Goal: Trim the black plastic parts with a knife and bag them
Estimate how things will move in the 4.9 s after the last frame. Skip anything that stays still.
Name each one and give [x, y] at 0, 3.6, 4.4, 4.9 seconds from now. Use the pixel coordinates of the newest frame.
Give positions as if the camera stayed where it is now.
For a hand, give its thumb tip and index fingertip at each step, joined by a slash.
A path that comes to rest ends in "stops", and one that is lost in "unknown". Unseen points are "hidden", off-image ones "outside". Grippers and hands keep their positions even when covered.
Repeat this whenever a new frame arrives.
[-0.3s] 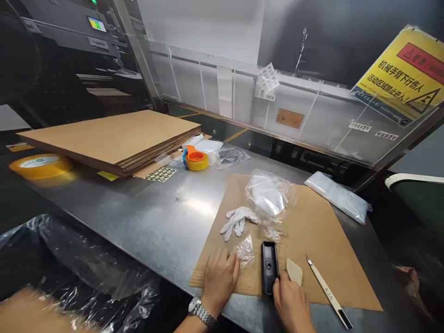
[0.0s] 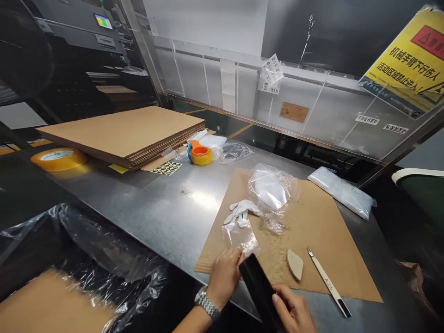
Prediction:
black plastic housing: hidden outside [428, 287] [265, 300]
beige wedge-shaped block: [295, 265] hidden [296, 260] [295, 296]
right hand: [273, 292]/[267, 296] outside [294, 280]/[288, 259] [297, 305]/[290, 268]

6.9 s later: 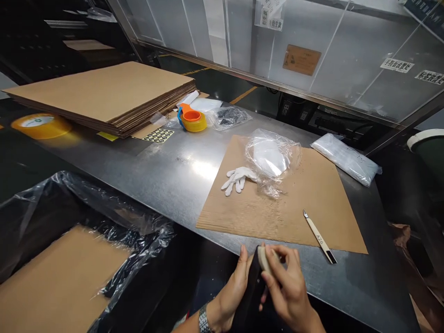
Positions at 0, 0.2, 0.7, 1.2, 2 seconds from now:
black plastic housing: [251, 289] [251, 278] [251, 269] [245, 267] [241, 267]
beige wedge-shaped block: [264, 261] [260, 272] [248, 287] [262, 287] [293, 226]
left hand: [247, 245]/[273, 250] [241, 245]/[261, 242] [240, 236]/[263, 241] [244, 236]/[257, 251] [241, 236]/[254, 237]
right hand: [270, 277]/[265, 250] [264, 287]/[254, 260] [250, 301]/[241, 270] [265, 306]/[260, 278] [291, 230]/[293, 218]

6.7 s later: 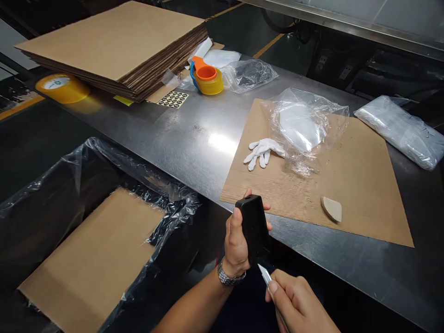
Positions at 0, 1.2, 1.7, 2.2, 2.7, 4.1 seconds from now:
black plastic housing: [254, 229] [238, 227] [235, 229] [243, 228] [250, 229] [253, 233]
cream utility knife: [272, 288] hidden [263, 278] [267, 272] [283, 257] [281, 272]
left hand: [235, 207]/[250, 190] [209, 218]/[223, 190] [203, 223]/[220, 194] [216, 211]/[232, 193] [233, 202]/[248, 195] [237, 203]/[253, 195]

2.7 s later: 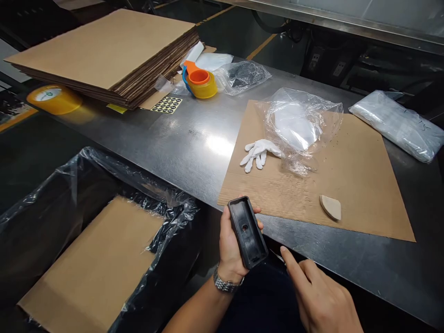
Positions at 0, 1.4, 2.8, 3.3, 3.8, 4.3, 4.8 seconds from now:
black plastic housing: [248, 232] [251, 236] [256, 234] [256, 234] [257, 233] [254, 231] [262, 232]
cream utility knife: [282, 260] [281, 275] [289, 270] [283, 269] [283, 266] [296, 267] [285, 284]
left hand: [230, 206]/[245, 197] [234, 207]/[250, 197] [243, 203]/[258, 197] [243, 203]/[257, 197] [243, 204]/[255, 195] [238, 202]/[253, 193] [247, 204]/[262, 198]
right hand: [305, 276]/[284, 251] [294, 280]/[284, 263] [300, 275]/[292, 265] [294, 274]/[295, 280] [289, 269]/[293, 284] [284, 272]/[284, 276] [279, 271]/[272, 266]

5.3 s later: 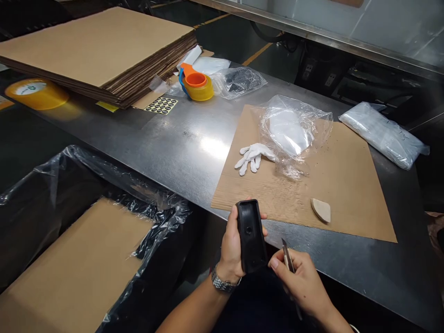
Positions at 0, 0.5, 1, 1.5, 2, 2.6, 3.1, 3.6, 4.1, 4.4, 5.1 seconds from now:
black plastic housing: [251, 236] [254, 239] [257, 241] [255, 237] [262, 245] [257, 235] [260, 237] [260, 237] [268, 249] [272, 251] [277, 270]
cream utility knife: [290, 269] [280, 261] [279, 261] [289, 272] [283, 283] [309, 254] [283, 294] [335, 208] [344, 207] stops
left hand: [237, 206]/[252, 199] [240, 208]/[253, 200] [244, 210]/[256, 201] [246, 208]/[268, 216] [258, 214]/[281, 234] [253, 209]/[274, 223] [255, 209]/[277, 224] [256, 206]/[279, 222] [269, 216]/[283, 229] [274, 220]/[278, 235] [273, 229]/[300, 264]
right hand: [269, 258]/[274, 274] [272, 270]/[281, 277] [267, 267]/[285, 273] [274, 272]/[273, 278] [272, 286]/[276, 298] [288, 256]/[289, 260] [276, 273]/[267, 276] [324, 209]/[327, 206] [291, 244]/[284, 231] [257, 281]/[254, 267] [285, 228]/[278, 230]

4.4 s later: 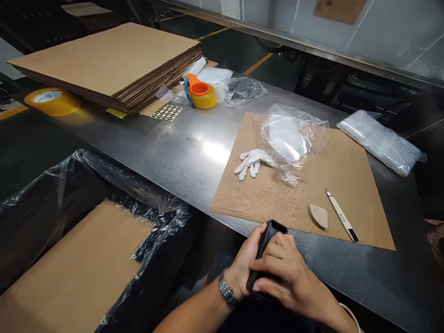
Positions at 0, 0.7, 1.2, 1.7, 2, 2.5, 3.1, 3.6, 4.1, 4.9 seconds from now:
black plastic housing: [267, 255] [269, 273] [269, 272] [262, 262] [265, 263] [273, 234] [281, 210] [278, 207] stops
small clear plastic bag: hidden hidden hidden hidden hidden hidden [289, 138] [286, 138] [299, 134] [295, 155]
left hand: [271, 224]/[274, 239] [270, 234]/[295, 269] [272, 235]/[280, 232] [260, 224]/[277, 231] [266, 226]/[290, 248] [265, 204]/[276, 219] [275, 194]/[270, 181] [267, 178]/[269, 168] [298, 137]/[306, 137] [297, 171]/[290, 182]
right hand: [252, 285]/[249, 271] [281, 233]/[274, 234] [286, 240]/[287, 258] [270, 286]/[273, 238] [285, 231]/[288, 255] [283, 226]/[278, 223] [295, 149]/[296, 153] [290, 147]/[291, 146] [314, 131]/[299, 149] [288, 178]/[301, 184]

